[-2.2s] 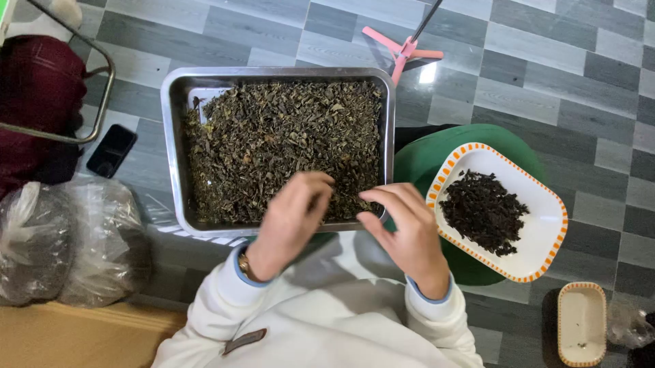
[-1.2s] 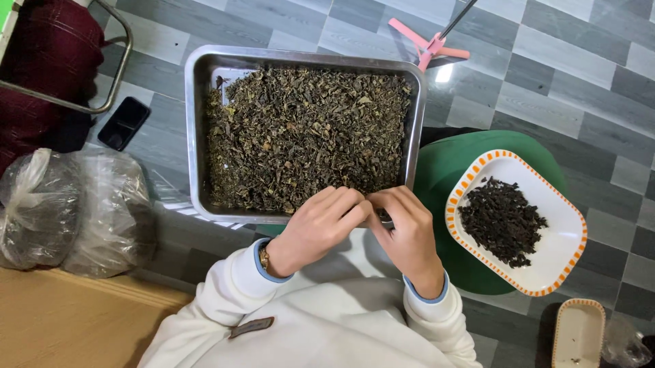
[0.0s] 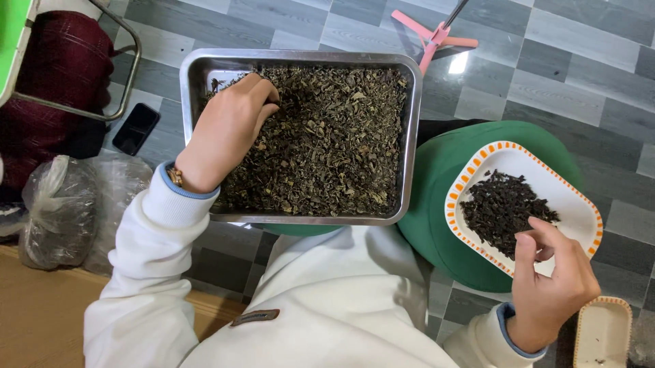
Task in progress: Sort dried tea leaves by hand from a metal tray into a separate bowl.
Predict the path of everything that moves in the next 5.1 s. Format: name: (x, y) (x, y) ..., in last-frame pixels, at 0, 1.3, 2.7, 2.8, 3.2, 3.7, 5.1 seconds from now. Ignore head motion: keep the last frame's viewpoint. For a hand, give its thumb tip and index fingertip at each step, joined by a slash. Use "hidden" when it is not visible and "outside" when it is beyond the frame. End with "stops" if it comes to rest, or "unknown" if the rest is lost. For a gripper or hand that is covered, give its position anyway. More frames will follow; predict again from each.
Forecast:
left hand: (274, 107)/(270, 99) (300, 172)/(324, 144) (347, 212)/(357, 169) (320, 182)/(328, 162) (285, 143)/(284, 134) (285, 143)/(288, 136) (326, 168)/(328, 163)
right hand: (525, 236)/(534, 224) (368, 202)/(373, 190) (356, 186)/(355, 190) (386, 193)/(386, 197) (542, 231)/(551, 228) (523, 239)/(533, 235) (337, 166)/(332, 167)

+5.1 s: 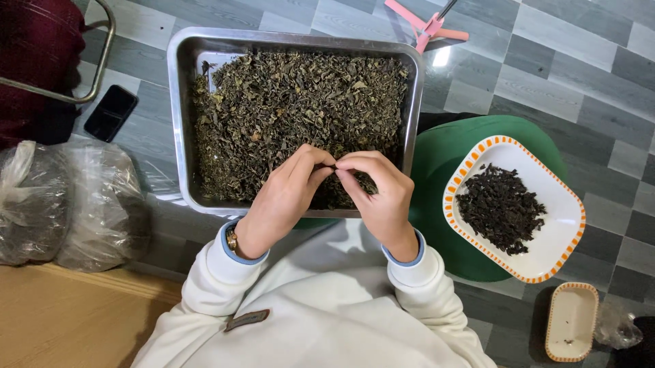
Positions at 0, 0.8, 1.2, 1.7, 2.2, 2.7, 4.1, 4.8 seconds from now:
dried tea leaf piece: (335, 167) (341, 174) (352, 188) hidden hidden hidden hidden hidden
left hand: (329, 165)/(332, 160) (337, 177)/(338, 169) (346, 192)/(350, 188) (338, 191)/(332, 185) (282, 187)/(244, 151) (301, 185)/(278, 136) (319, 172)/(302, 120) (299, 159)/(298, 115)
right hand: (341, 163)/(336, 164) (346, 171)/(346, 169) (358, 186)/(359, 188) (499, 201)/(506, 205) (413, 204)/(426, 189) (333, 185)/(348, 151) (326, 165)/(329, 132) (329, 163)/(331, 136)

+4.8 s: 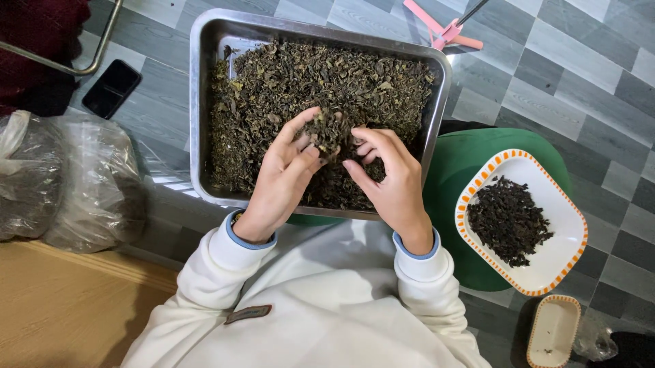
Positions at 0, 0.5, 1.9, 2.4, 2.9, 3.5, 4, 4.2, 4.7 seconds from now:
left hand: (319, 152)/(321, 106) (313, 150)/(321, 114) (323, 158)/(327, 124) (324, 155)/(328, 115) (326, 153)/(331, 119) (330, 171)/(328, 118) (326, 170)/(327, 122) stops
right hand: (347, 158)/(353, 131) (349, 156)/(354, 143) (369, 155)/(369, 156) (573, 238)/(580, 238) (374, 180)/(378, 174) (341, 154)/(334, 150) (341, 153)/(337, 156) stops

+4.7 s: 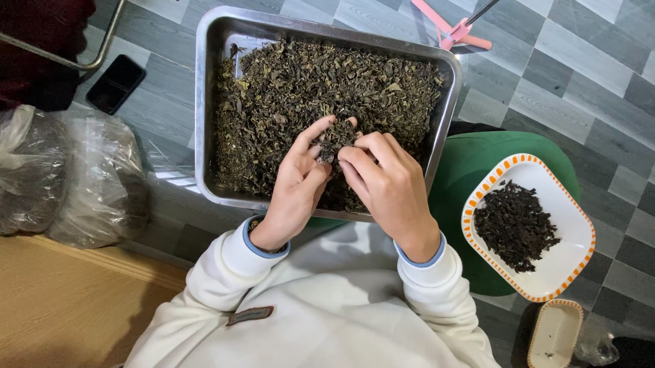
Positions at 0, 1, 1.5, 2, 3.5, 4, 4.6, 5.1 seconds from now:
left hand: (328, 168)/(330, 119) (320, 152)/(327, 109) (323, 149)/(329, 111) (324, 147)/(335, 124) (323, 147)/(331, 126) (333, 152)/(329, 121) (335, 155)/(329, 124) (335, 147)/(340, 129)
right hand: (345, 152)/(342, 155) (352, 158)/(355, 158) (358, 157)/(362, 162) (360, 157)/(363, 162) (359, 147)/(355, 142) (356, 147)/(351, 141) (357, 149)/(356, 146) (364, 152)/(365, 150)

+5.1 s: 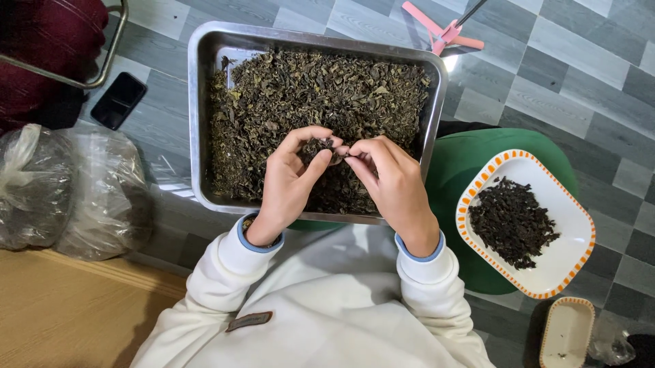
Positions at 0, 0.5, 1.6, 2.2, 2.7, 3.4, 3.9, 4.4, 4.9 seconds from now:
thin dried tea stem: (343, 155) (343, 157) (344, 161) (349, 168) hidden hidden (310, 153) stops
left hand: (324, 150)/(328, 132) (328, 150)/(333, 135) (337, 163)/(339, 155) (336, 179)/(338, 169) (317, 166)/(318, 156) (270, 139)/(265, 132) (288, 147)/(284, 135) (287, 147)/(276, 140) (288, 150)/(281, 146)
right hand: (351, 153)/(352, 151) (352, 155)/(352, 154) (347, 159)/(352, 158) (357, 172)/(359, 160) (340, 169)/(342, 159) (339, 168)/(340, 161) (331, 166)/(338, 158) stops

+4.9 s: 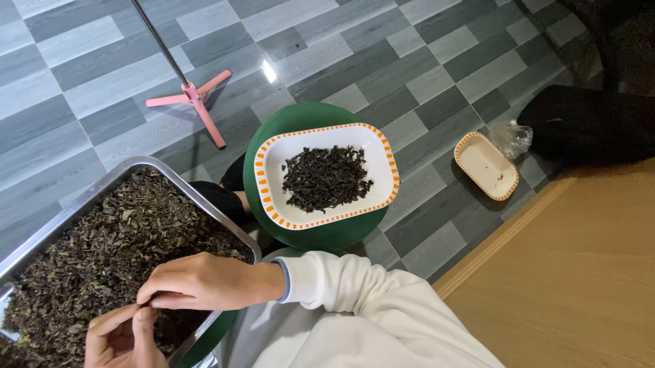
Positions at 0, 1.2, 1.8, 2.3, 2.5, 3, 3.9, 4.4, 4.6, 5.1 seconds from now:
thin dried tea stem: (144, 304) (145, 300) (154, 282) (162, 267) (160, 276) hidden hidden hidden hidden hidden
left hand: (142, 307)/(132, 312) (141, 302)/(134, 303) (150, 292)/(143, 284) (153, 299)/(143, 281) (155, 316)/(140, 297) (71, 346)/(52, 345) (155, 293)/(140, 289) (116, 312)/(122, 315) (130, 306)/(126, 313) (129, 310)/(130, 316)
right hand: (158, 307)/(146, 300) (156, 300)/(140, 295) (154, 286)/(135, 286) (180, 251)/(175, 248) (182, 257)/(176, 253) (320, 176)/(319, 172) (323, 197)/(313, 191) (149, 298)/(144, 291) (153, 284)/(147, 281) (180, 274)/(179, 274)

